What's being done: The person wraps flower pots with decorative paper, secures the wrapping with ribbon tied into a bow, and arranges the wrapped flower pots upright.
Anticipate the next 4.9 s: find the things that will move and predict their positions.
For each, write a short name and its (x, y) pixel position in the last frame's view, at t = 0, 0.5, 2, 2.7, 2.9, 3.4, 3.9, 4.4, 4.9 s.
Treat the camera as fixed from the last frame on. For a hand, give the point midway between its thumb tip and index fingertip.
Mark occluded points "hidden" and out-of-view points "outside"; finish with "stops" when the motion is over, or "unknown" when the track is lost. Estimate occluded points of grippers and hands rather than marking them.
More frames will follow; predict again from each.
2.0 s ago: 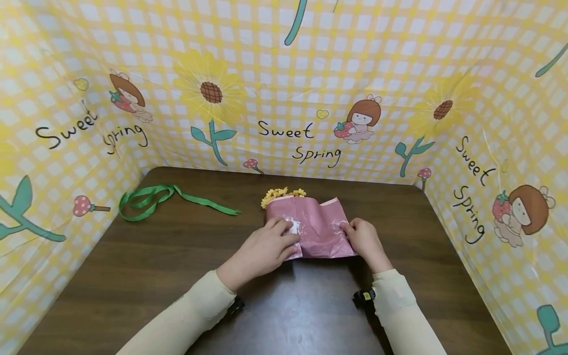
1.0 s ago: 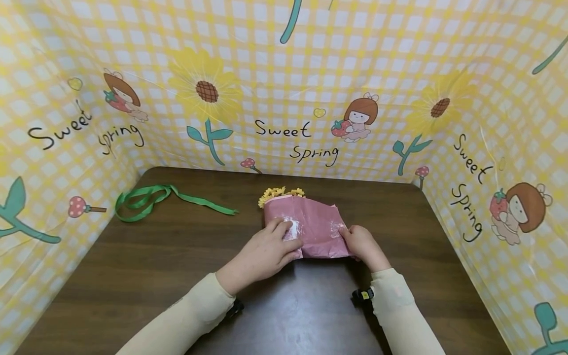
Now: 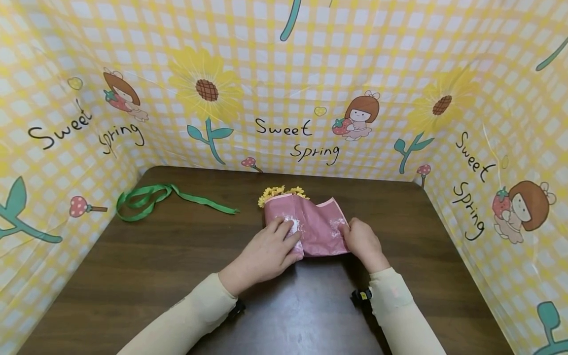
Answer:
bunch of yellow flowers: (281, 193) (283, 194) (289, 194) (294, 193) (293, 193) (292, 194) (293, 196) (298, 197) (299, 198)
left hand: (292, 244) (293, 245) (297, 249) (300, 252) (299, 250) (299, 250) (300, 252) (299, 250) (297, 248)
right hand: (334, 228) (335, 223) (328, 218) (321, 220) (321, 220) (320, 219) (315, 222) (311, 223) (309, 223)

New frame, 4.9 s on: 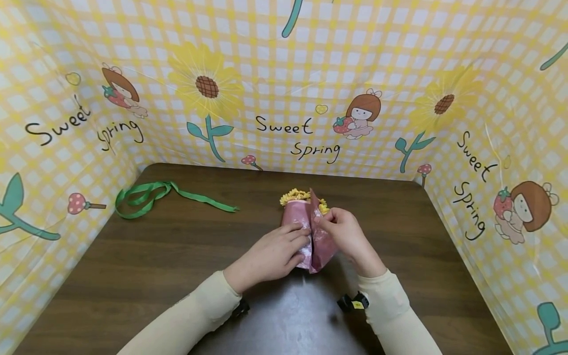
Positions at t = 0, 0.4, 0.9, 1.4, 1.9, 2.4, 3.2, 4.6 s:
pink wrapping paper: (311, 234) (309, 234) (306, 236) (305, 236) (304, 235) (302, 237) (298, 227) (298, 235)
bunch of yellow flowers: (299, 196) (299, 196) (300, 196) (300, 197) (299, 197) (298, 196) (292, 197) (285, 199)
left hand: (297, 247) (297, 247) (293, 239) (292, 241) (292, 240) (290, 239) (288, 239) (283, 241)
right hand: (310, 222) (308, 222) (304, 223) (302, 223) (302, 224) (298, 227) (290, 233) (302, 247)

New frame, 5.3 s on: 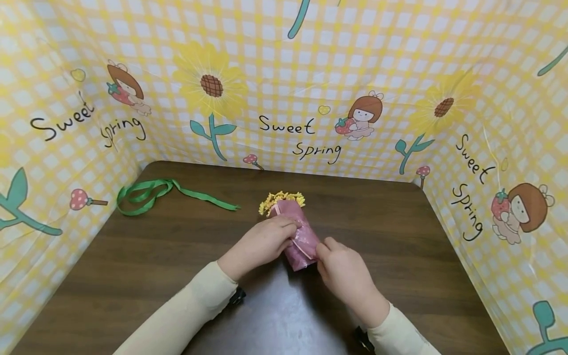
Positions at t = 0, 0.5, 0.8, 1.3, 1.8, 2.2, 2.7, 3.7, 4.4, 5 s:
right hand: (312, 258) (310, 260) (316, 252) (322, 252) (325, 264) (322, 264) (323, 261) (295, 264) (288, 266) (289, 268)

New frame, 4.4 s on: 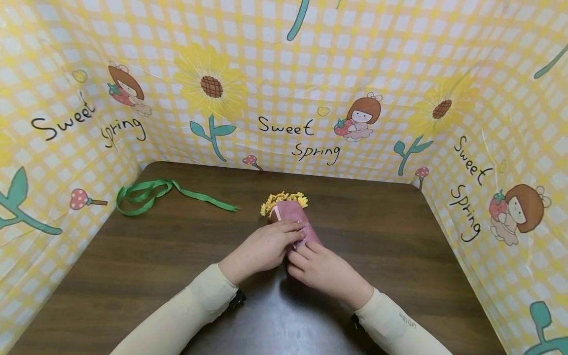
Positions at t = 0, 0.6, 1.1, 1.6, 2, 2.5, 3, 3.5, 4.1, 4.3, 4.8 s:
left hand: (290, 238) (289, 238) (289, 238) (289, 238) (288, 237) (282, 235) (273, 226) (280, 222) (280, 226) (277, 232) (278, 233)
right hand: (286, 266) (287, 268) (283, 270) (281, 275) (300, 231) (298, 235) (293, 235) (293, 233) (296, 233) (296, 235) (295, 238)

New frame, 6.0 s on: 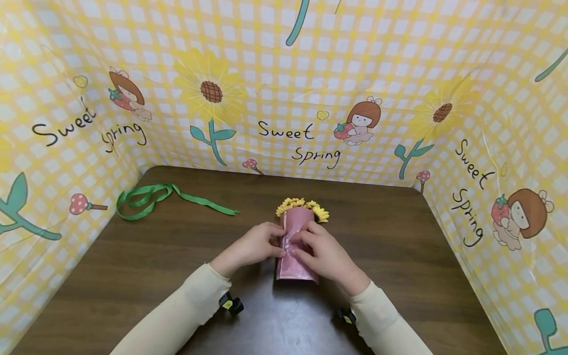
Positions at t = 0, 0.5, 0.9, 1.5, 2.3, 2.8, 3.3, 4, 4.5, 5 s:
pink wrapping paper: (295, 243) (296, 245) (297, 246) (298, 243) (298, 242) (299, 242) (299, 244) (305, 245) stops
green ribbon: (159, 192) (159, 192) (159, 192) (159, 192) (161, 194) (206, 199) (236, 194) (236, 194) (235, 195) (250, 200)
left hand: (279, 240) (281, 245) (283, 243) (264, 229) (225, 208) (298, 178) (288, 229) (294, 247) stops
right hand: (283, 246) (284, 249) (286, 249) (289, 247) (290, 247) (290, 246) (288, 246) (301, 240) (338, 207) (360, 207)

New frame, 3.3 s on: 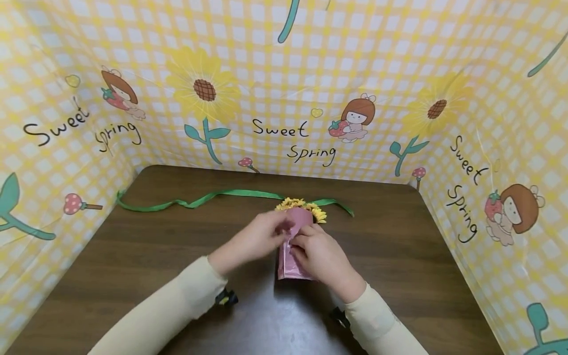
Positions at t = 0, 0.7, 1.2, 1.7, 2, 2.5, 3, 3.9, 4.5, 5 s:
green ribbon: (229, 193) (229, 193) (230, 194) (246, 199) (267, 202) (273, 206) stops
left hand: (282, 227) (288, 246) (288, 248) (288, 249) (288, 249) (288, 249) (287, 244) (282, 242) stops
right hand: (281, 245) (295, 239) (334, 205) (356, 206) (375, 212) (391, 220) (327, 218) (299, 249) stops

